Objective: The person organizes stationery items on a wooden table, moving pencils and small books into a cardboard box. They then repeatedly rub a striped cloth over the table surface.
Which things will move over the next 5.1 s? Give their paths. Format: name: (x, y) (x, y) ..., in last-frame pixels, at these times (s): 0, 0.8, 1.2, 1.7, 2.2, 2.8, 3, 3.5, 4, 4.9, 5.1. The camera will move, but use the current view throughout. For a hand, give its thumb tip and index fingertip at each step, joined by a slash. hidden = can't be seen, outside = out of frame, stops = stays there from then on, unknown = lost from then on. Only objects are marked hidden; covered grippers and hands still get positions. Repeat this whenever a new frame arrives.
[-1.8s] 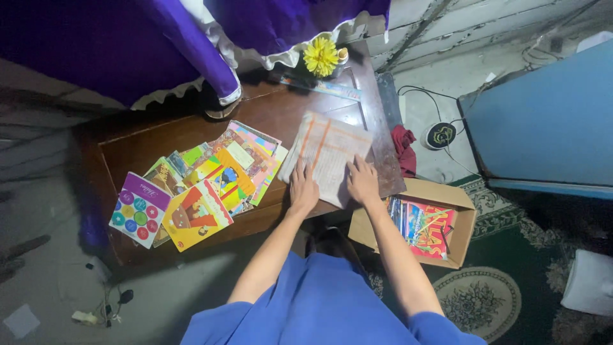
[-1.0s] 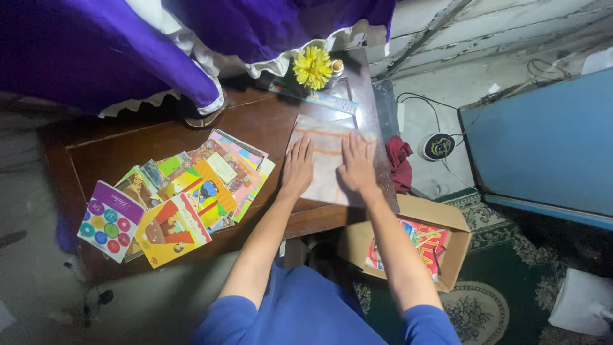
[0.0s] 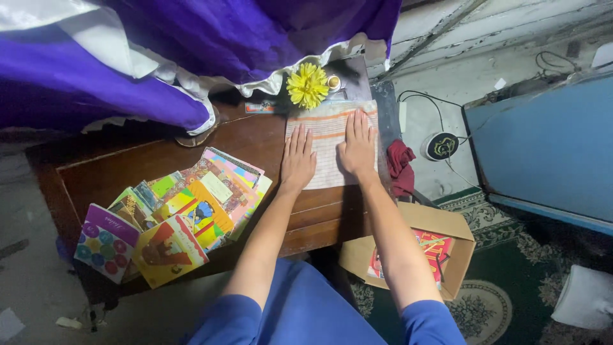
white cloth with orange stripes: (330, 145) (332, 175) (339, 208) (357, 188) (337, 211) (338, 184) (328, 216) (333, 173) (317, 213) (328, 191) (331, 170)
left hand: (316, 154)/(309, 131) (317, 184)/(309, 159) (323, 215)/(320, 191) (340, 193)/(339, 168) (322, 218)/(318, 191) (322, 192)/(319, 166) (314, 227)/(309, 201) (317, 183)/(309, 157) (304, 225)/(295, 198) (311, 205)/(304, 178) (317, 183)/(309, 156)
right hand: (342, 143)/(353, 115) (345, 172)/(355, 148) (354, 212)/(365, 191) (371, 190)/(386, 169) (350, 213)/(362, 193) (350, 189)/(364, 168) (342, 219)/(355, 199) (342, 174)/(354, 153) (328, 215)/(338, 194) (336, 195)/(348, 174) (342, 173)/(354, 151)

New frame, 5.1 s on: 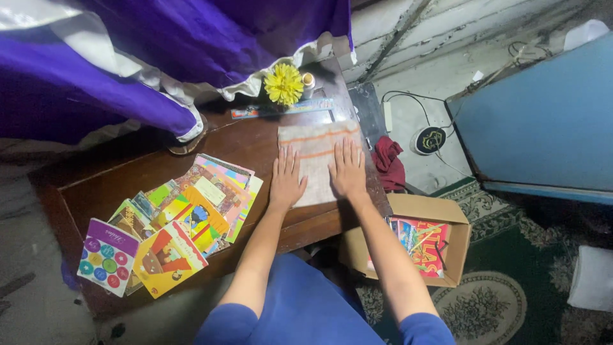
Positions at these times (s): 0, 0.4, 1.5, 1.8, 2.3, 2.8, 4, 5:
white cloth with orange stripes: (319, 163) (335, 209) (332, 135) (344, 173) (347, 195) (334, 131) (322, 201) (319, 202)
left hand: (306, 177)/(296, 151) (319, 221)/(314, 194) (319, 148)/(311, 120) (331, 186)/(323, 159) (334, 209)/(327, 182) (323, 145)/(312, 118) (308, 207)/(291, 183) (301, 206)/(294, 183)
right hand: (330, 165)/(339, 142) (347, 215)/(358, 194) (347, 138)/(356, 113) (358, 177)/(369, 155) (361, 199)/(372, 177) (347, 132)/(358, 108) (335, 208)/(343, 186) (332, 209)/(341, 187)

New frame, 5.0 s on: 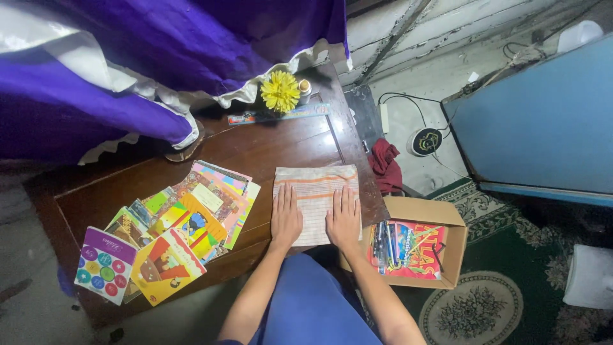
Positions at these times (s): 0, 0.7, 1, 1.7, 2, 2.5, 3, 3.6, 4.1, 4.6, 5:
white cloth with orange stripes: (316, 204) (315, 202) (316, 200) (323, 184) (325, 180) (325, 184) (321, 169) (312, 206) (310, 142) (322, 196) (314, 157)
left hand: (299, 208)/(291, 186) (299, 207)/(292, 184) (300, 205)/(292, 183) (307, 188)/(300, 165) (309, 184)/(303, 162) (310, 185)/(305, 162) (308, 178)/(298, 155) (300, 214)/(286, 192) (298, 152)/(285, 129) (309, 204)/(299, 180) (302, 167)/(289, 143)
right hand: (329, 210)/(338, 189) (331, 211)/(338, 190) (329, 205)/(338, 183) (332, 193)/(346, 173) (335, 187)/(349, 168) (335, 194)/(350, 174) (332, 175)/(345, 150) (323, 211)/(334, 188) (322, 150)/(334, 126) (334, 205)/(346, 182) (326, 165)/(338, 143)

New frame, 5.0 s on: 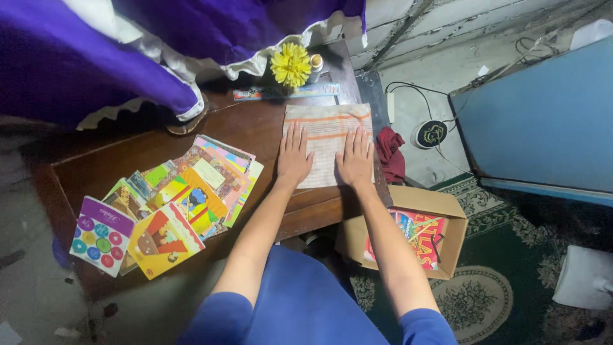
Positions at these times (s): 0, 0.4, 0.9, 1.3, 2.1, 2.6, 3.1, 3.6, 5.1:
white cloth with orange stripes: (327, 146) (307, 199) (254, 228) (237, 240) (299, 213) (297, 210) (315, 164) (314, 200) (328, 139)
left hand: (313, 155)/(303, 128) (295, 216)/(282, 188) (237, 253)/(234, 236) (218, 268)/(213, 251) (279, 224)/(279, 205) (278, 228)/(276, 206) (305, 173)/(293, 146) (300, 216)/(292, 185) (312, 151)/(308, 121)
right hand: (338, 155)/(352, 133) (322, 204)/(326, 186) (268, 243)/(267, 228) (253, 253)/(249, 237) (312, 224)/(317, 210) (312, 220)/(316, 203) (327, 171)/(338, 149) (325, 214)/(338, 192) (337, 151)/(354, 130)

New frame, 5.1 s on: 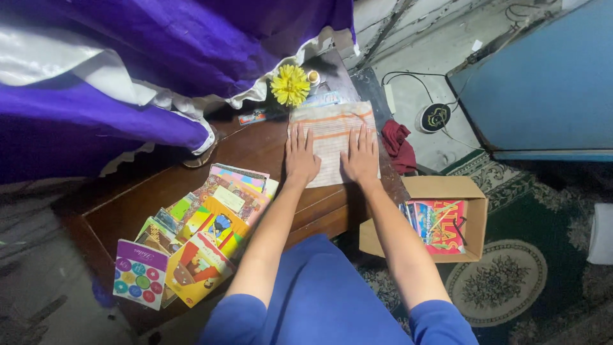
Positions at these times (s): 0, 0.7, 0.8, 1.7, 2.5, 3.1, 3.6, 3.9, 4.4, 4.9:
white cloth with orange stripes: (331, 144) (350, 195) (352, 179) (320, 172) (309, 162) (268, 144) (324, 179) (333, 205) (324, 133) (325, 135)
left hand: (318, 159)/(308, 131) (337, 204)/(331, 177) (339, 186)/(333, 159) (310, 183)/(293, 162) (291, 170)/(285, 154) (251, 154)/(241, 140) (313, 191)/(301, 167) (320, 217)/(311, 193) (315, 148)/(301, 124) (315, 157)/(300, 134)
right hand: (342, 154)/(354, 130) (359, 204)/(376, 186) (360, 189)/(377, 170) (331, 178)/(339, 152) (322, 168)/(326, 151) (284, 152)/(280, 135) (342, 187)/(346, 168) (349, 215)/(357, 194) (343, 136)/(345, 111) (341, 139)/(344, 113)

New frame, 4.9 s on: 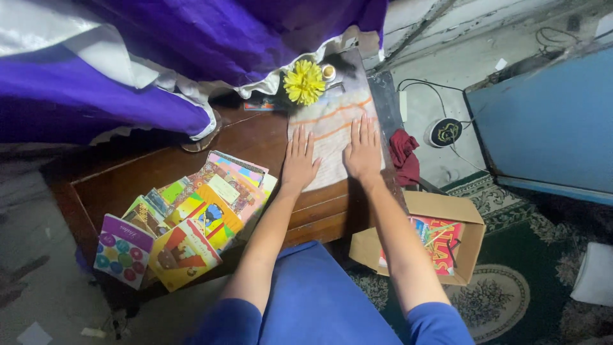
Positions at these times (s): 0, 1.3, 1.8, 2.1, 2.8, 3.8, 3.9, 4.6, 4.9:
white cloth with orange stripes: (334, 138) (352, 117) (354, 123) (358, 165) (351, 165) (338, 195) (334, 191) stops
left hand: (322, 158)/(309, 133) (342, 138)/(326, 112) (342, 144)/(327, 118) (344, 180)/(332, 154) (335, 181)/(325, 153) (313, 187)/(309, 169) (310, 180)/(302, 161) (299, 177)/(293, 168) (302, 183)/(297, 179)
right hand: (350, 144)/(357, 118) (364, 117)/(374, 87) (367, 129)/(379, 101) (374, 172)/(386, 148) (365, 173)/(379, 152) (362, 193)/(388, 181) (369, 181)/(390, 171) (365, 177)/(374, 165) (371, 174)/(375, 170)

